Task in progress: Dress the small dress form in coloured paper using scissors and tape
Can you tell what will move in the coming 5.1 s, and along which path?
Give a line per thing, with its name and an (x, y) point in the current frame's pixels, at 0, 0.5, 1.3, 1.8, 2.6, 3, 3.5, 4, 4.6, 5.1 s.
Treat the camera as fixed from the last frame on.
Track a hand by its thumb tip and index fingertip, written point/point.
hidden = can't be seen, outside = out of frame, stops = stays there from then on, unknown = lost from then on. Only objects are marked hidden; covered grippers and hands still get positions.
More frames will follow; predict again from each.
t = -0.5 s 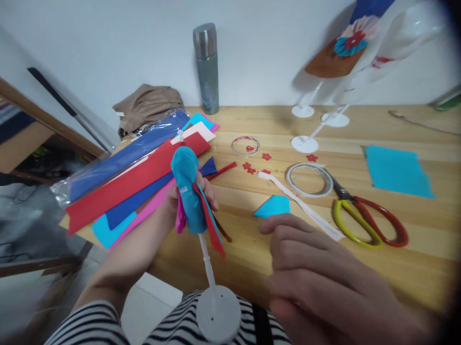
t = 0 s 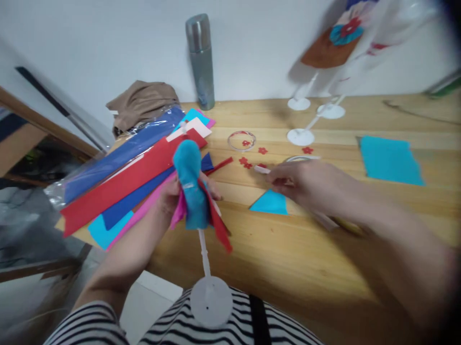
small dress form with coloured paper dress: (194, 196) (222, 196) (222, 197) (221, 199) (220, 197) (218, 196) (222, 193) (226, 194) stops
turquoise paper triangle: (270, 202) (269, 197) (266, 182) (234, 214) (244, 208) (244, 205) (243, 209) (242, 212) stops
left hand: (191, 173)/(198, 187) (228, 179)/(223, 187) (227, 179)/(229, 186) (227, 180)/(230, 187) (225, 179)/(228, 184) (226, 177)/(228, 179) (237, 177)/(233, 176) (237, 180)/(233, 179) (235, 184)/(234, 181) (246, 199)/(230, 183)

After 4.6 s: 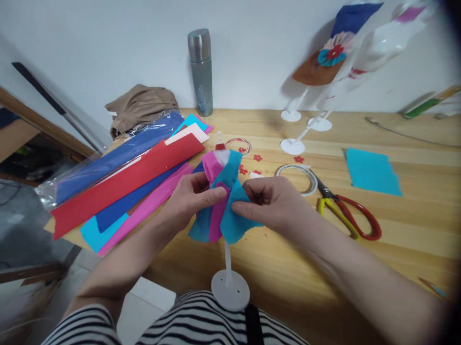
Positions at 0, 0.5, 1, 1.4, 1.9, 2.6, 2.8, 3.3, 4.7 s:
small dress form with coloured paper dress: (223, 197) (222, 201) (223, 202) (226, 204) (228, 206) (220, 202) (218, 200) (217, 193) (231, 196)
turquoise paper triangle: (237, 216) (237, 219) (238, 221) (239, 227) (238, 231) (226, 219) (224, 216) (230, 195) (255, 202)
left hand: (231, 189)/(230, 186) (240, 204)/(226, 188) (239, 208)/(229, 189) (240, 207)/(235, 193) (237, 211)/(232, 197) (221, 199)/(221, 188) (225, 195)/(224, 188) (224, 182)/(220, 182) (220, 223)/(230, 212)
right hand: (227, 206)/(257, 211) (224, 207)/(253, 210) (224, 193)/(259, 208) (219, 195)/(257, 204) (226, 194)/(255, 203) (241, 208)/(251, 212) (238, 197)/(254, 207) (245, 217)/(258, 230) (292, 226)/(284, 234)

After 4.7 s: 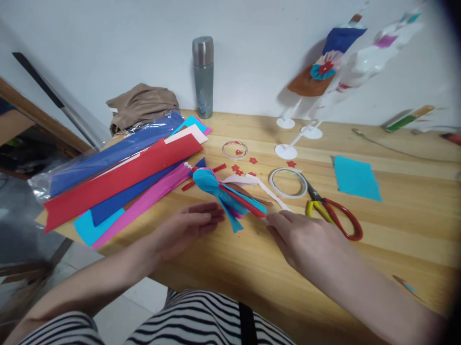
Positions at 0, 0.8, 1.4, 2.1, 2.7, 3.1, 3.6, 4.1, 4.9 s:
small dress form with coloured paper dress: (227, 195) (222, 203) (221, 203) (222, 209) (219, 211) (218, 212) (221, 213) stops
turquoise paper triangle: (249, 201) (233, 213) (233, 213) (233, 212) (229, 212) (223, 208) (225, 208) (226, 207) (228, 203)
left hand: (215, 218)/(225, 209) (219, 231)/(228, 223) (213, 218)/(213, 221) (213, 201)/(213, 206) (214, 205)/(210, 208) (213, 211)/(219, 200) (218, 217)/(222, 211) (222, 212)/(223, 211) (223, 211)/(220, 210)
right hand: (282, 224)/(275, 232) (279, 229)/(271, 236) (281, 229)/(269, 235) (277, 231)/(265, 238) (231, 219)/(241, 220) (235, 212)/(239, 221) (233, 211)/(237, 219) (231, 210)/(237, 219) (229, 209)/(225, 214)

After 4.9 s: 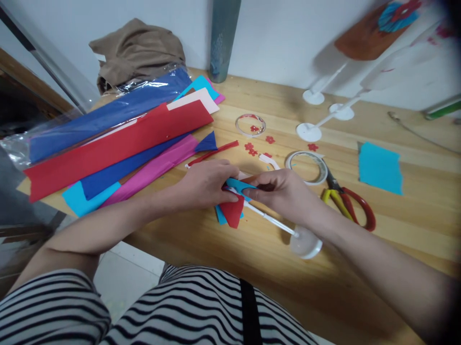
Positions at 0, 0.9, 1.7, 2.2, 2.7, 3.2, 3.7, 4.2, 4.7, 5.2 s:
turquoise paper triangle: (240, 185) (243, 185) (244, 185) (245, 184) (246, 183) (246, 183) (249, 184) (250, 194) (247, 196) (250, 198)
right hand: (242, 191)/(235, 196) (244, 187)/(242, 194) (246, 187)/(239, 191) (250, 187)/(241, 190) (252, 185)/(239, 186) (251, 183)/(237, 181) (252, 186)/(242, 188) (258, 189)/(248, 195) (250, 189)/(253, 194) (258, 184)/(255, 194)

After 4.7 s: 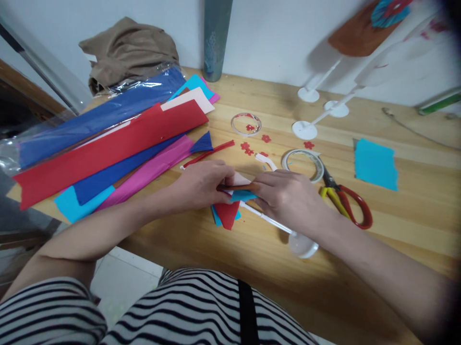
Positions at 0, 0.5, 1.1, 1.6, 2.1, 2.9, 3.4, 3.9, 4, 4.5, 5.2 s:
turquoise paper triangle: (243, 196) (246, 199) (248, 200) (245, 202) (252, 204) (280, 202) (274, 203) (275, 206) (275, 207) (273, 211) (273, 211)
left hand: (229, 196)/(225, 194) (227, 197)/(228, 192) (229, 196)/(226, 191) (225, 196)/(225, 191) (226, 197)/(224, 192) (234, 192)/(236, 183) (231, 213)/(229, 194) (221, 215)/(226, 188) (216, 189)/(216, 177) (214, 177)/(219, 175) (212, 198)/(226, 203)
right hand: (247, 190)/(250, 195) (254, 185)/(251, 194) (252, 186)/(254, 195) (250, 185)/(252, 196) (252, 185)/(253, 190) (293, 187)/(266, 187) (286, 187)/(266, 189) unknown

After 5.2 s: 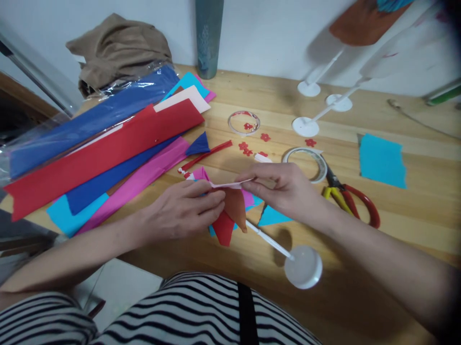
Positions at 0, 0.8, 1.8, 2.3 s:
right hand: (240, 183)/(232, 189) (218, 182)/(215, 187) (213, 179)/(222, 189) (222, 185)/(216, 188)

